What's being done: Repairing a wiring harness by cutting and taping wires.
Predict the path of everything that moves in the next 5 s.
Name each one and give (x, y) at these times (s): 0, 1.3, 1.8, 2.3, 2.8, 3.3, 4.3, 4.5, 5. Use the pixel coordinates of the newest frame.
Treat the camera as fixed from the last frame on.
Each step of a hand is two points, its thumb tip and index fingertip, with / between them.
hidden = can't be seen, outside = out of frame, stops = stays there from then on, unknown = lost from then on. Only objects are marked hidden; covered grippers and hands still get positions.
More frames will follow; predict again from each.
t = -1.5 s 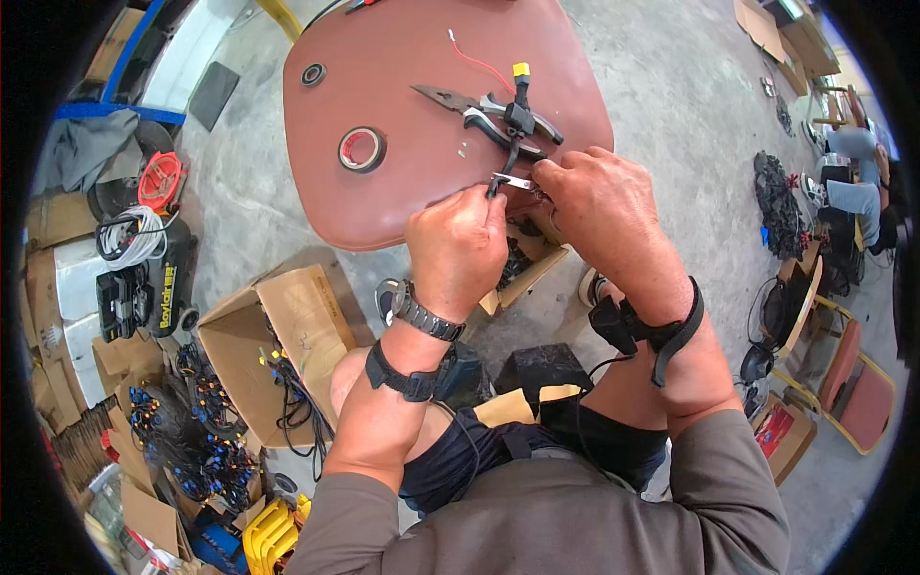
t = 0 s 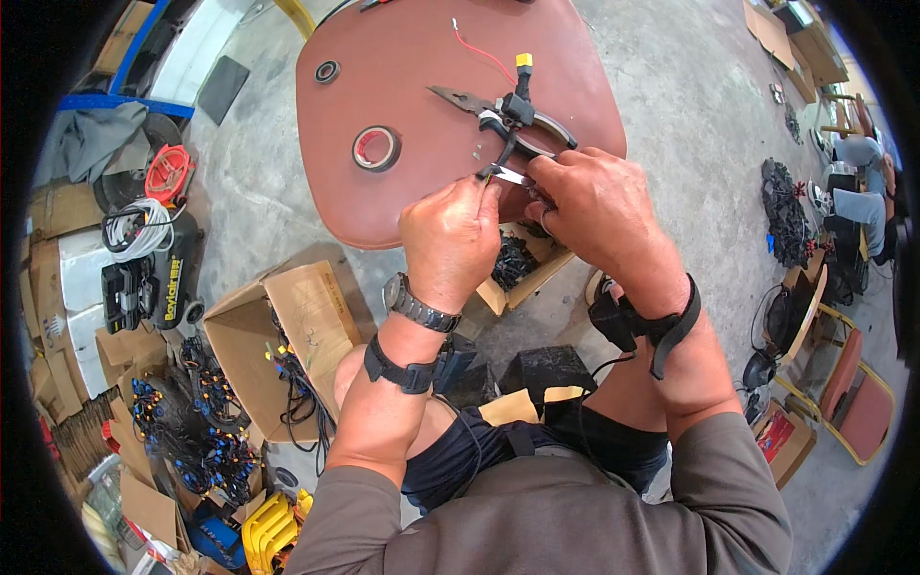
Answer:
black wiring harness with yellow connector: (516, 115) (509, 100) (491, 106) (485, 116) (451, 111) (431, 128) (441, 141) (442, 140) (450, 135)
small silver scissors: (520, 180) (518, 189) (504, 198) (495, 190) (505, 217) (479, 249) (492, 237) (493, 236) (493, 230)
left hand: (492, 189)/(486, 185) (486, 189)/(484, 183) (472, 190)/(469, 168) (465, 177)/(469, 157) (425, 174)/(432, 166) (425, 197)/(432, 185) (456, 211)/(458, 195) stops
right hand: (542, 202)/(551, 186) (517, 227)/(517, 205) (494, 238)/(499, 218) (510, 210)/(525, 192) (499, 254)/(517, 232) (462, 291)/(474, 291) (471, 278)/(483, 272) (470, 279)/(483, 273) (470, 268)/(473, 262)

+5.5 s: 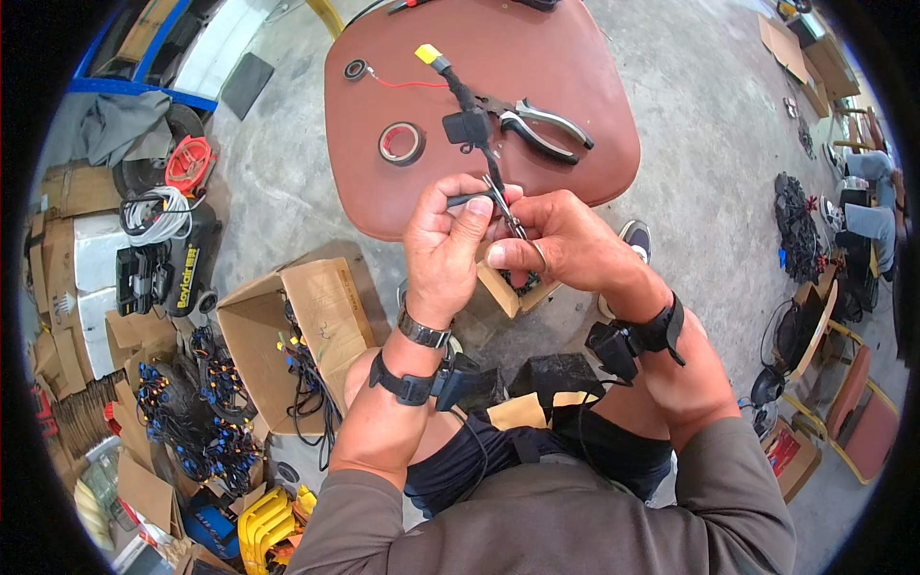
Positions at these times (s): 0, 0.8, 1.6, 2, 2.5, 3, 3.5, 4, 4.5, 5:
black wiring harness with yellow connector: (473, 132) (479, 131) (488, 122) (432, 122) (466, 125) (427, 141) (397, 174) (396, 178) (390, 173) (392, 170)
small silver scissors: (512, 221) (511, 218) (513, 211) (565, 172) (584, 152) (542, 194) (510, 229) (486, 247) (479, 231) (481, 241)
left hand: (481, 200)/(483, 185) (481, 199)/(485, 185) (492, 205)/(495, 190) (496, 210)/(498, 194) (523, 239)/(527, 212) (475, 201)/(465, 177) (490, 210)/(484, 194) (475, 220)/(468, 209) (466, 218)/(458, 205) (466, 224)/(461, 208)
right hand: (488, 259)/(497, 257) (487, 253)/(498, 256) (487, 239)/(497, 247) (538, 205)/(531, 207) (548, 171)/(542, 175) (511, 232)/(553, 216) (488, 261)/(518, 229) (476, 269)/(496, 228) (475, 260)/(494, 221) (479, 254)/(485, 211)

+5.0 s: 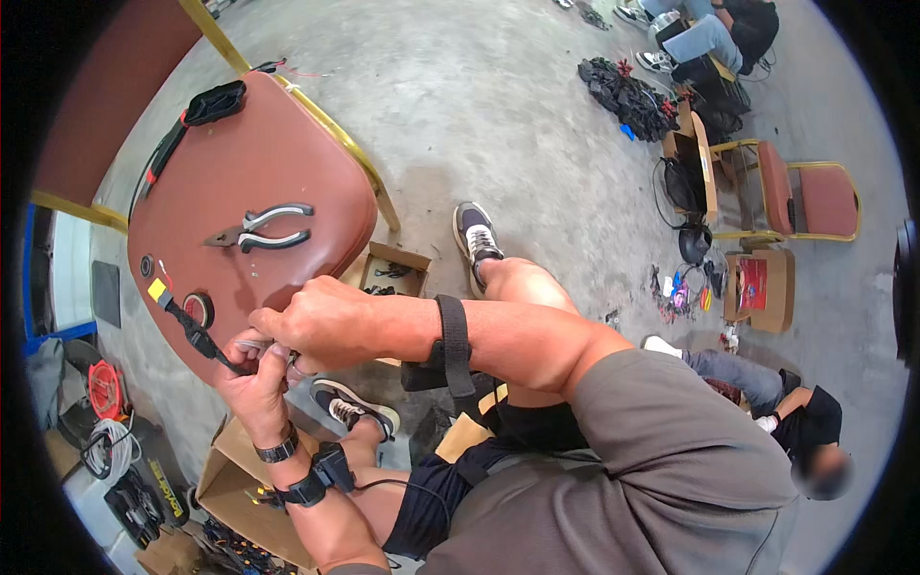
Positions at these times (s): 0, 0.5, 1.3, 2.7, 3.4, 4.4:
black wiring harness with yellow connector: (201, 341) (199, 340) (185, 345) (185, 354) (191, 360) (219, 429)
small silver scissors: (283, 354) (281, 351) (258, 342) (257, 303) stops
left hand: (276, 341)/(265, 331) (270, 344)/(259, 334) (250, 333)/(243, 332) (234, 353)/(221, 323) (197, 378)/(187, 333) (222, 458)/(208, 391)
right hand: (300, 357)/(278, 324) (298, 361)/(277, 329) (289, 349)/(285, 325) (290, 341)/(282, 331) (284, 297)/(283, 296) (301, 409)/(311, 436)

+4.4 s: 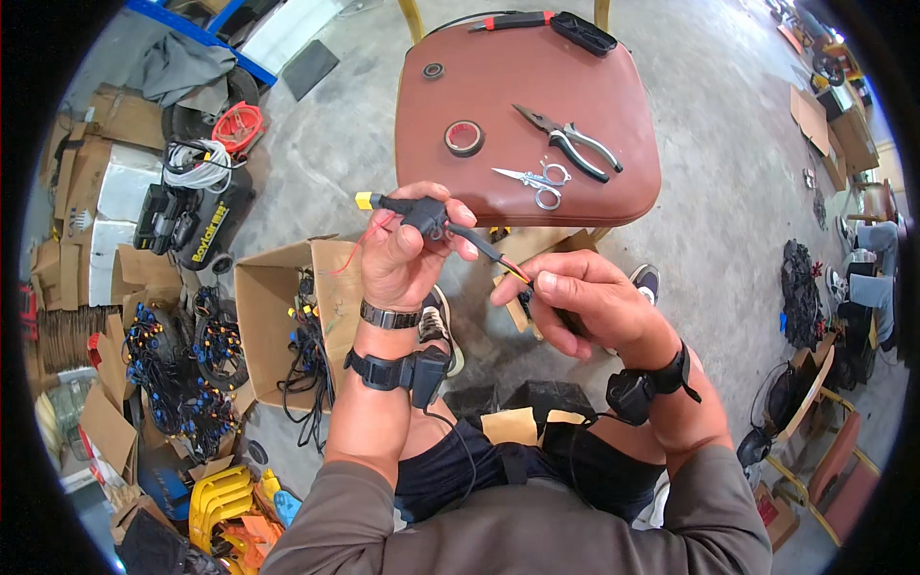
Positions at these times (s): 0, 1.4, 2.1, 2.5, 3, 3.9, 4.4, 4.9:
black wiring harness with yellow connector: (433, 220) (455, 228) (462, 226) (466, 222) (471, 214) (486, 211) (488, 216) (494, 211)
left hand: (403, 240)/(442, 189) (461, 240)/(460, 211) (488, 193)/(456, 225) (486, 190)/(462, 218) (470, 186)/(460, 202) (480, 215)/(491, 199) (478, 208)/(478, 209) (492, 180)/(480, 211)
right hand: (545, 273)/(505, 302) (499, 284)/(522, 297) (504, 271)/(530, 270) (511, 259)/(534, 259) (520, 247)/(515, 250) (521, 250)/(507, 272) (513, 260)/(517, 273) (517, 243)/(534, 243)

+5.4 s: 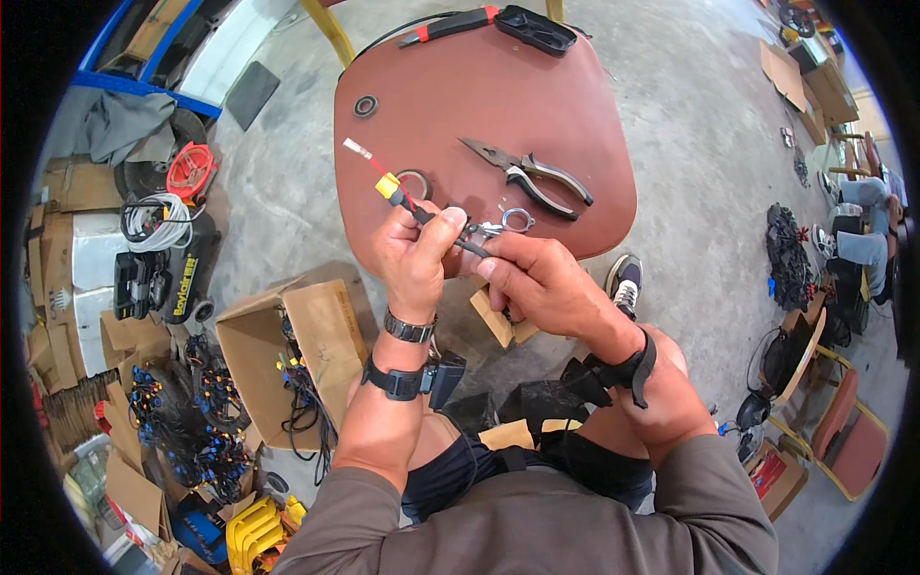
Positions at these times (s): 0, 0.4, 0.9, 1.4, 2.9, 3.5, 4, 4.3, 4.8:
black wiring harness with yellow connector: (457, 237) (449, 216) (429, 219) (426, 217) (413, 211) (395, 208) stops
small silver scissors: (494, 227) (494, 227) (494, 227) (494, 227) (481, 238) (484, 256) (485, 264) stops
left hand: (449, 209)/(444, 220) (436, 215)/(445, 195) (407, 208)/(423, 195) (402, 206)/(415, 196) (388, 202)/(402, 196) (368, 199)/(384, 187) stops
right hand: (485, 267)/(487, 278) (482, 257)/(476, 277) (517, 226)/(516, 217) (484, 276)/(485, 251) (500, 256)/(484, 239) (499, 279)/(493, 253) (506, 300)/(503, 266) stops

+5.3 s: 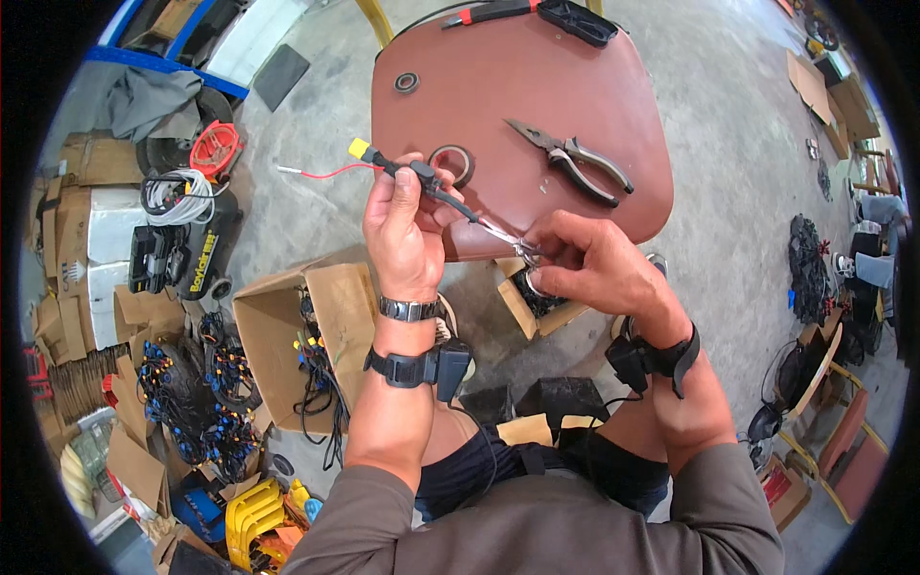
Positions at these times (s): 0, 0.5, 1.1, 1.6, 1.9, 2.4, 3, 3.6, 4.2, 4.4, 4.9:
black wiring harness with yellow connector: (428, 180) (429, 178) (428, 179) (427, 181) (427, 180) (425, 179) (431, 179) (438, 179) (433, 180) (435, 180) (457, 185)
left hand: (399, 174)/(418, 159) (399, 171)/(420, 155) (397, 171)/(418, 157) (397, 172)/(418, 156) (395, 173)/(417, 157) (396, 177)/(418, 159) (403, 176)/(426, 159) (413, 174)/(432, 153) (407, 181)/(429, 156) (409, 183)/(433, 158) (438, 186)/(448, 158)
right hand: (538, 282)/(536, 249) (534, 282)/(533, 248) (533, 283)/(534, 249) (532, 280)/(531, 249) (534, 275)/(524, 251) (532, 274)/(517, 253) (529, 280)/(515, 264) (531, 280)/(522, 260) (528, 283)/(521, 255) (529, 286)/(521, 258) (535, 281)/(525, 266)

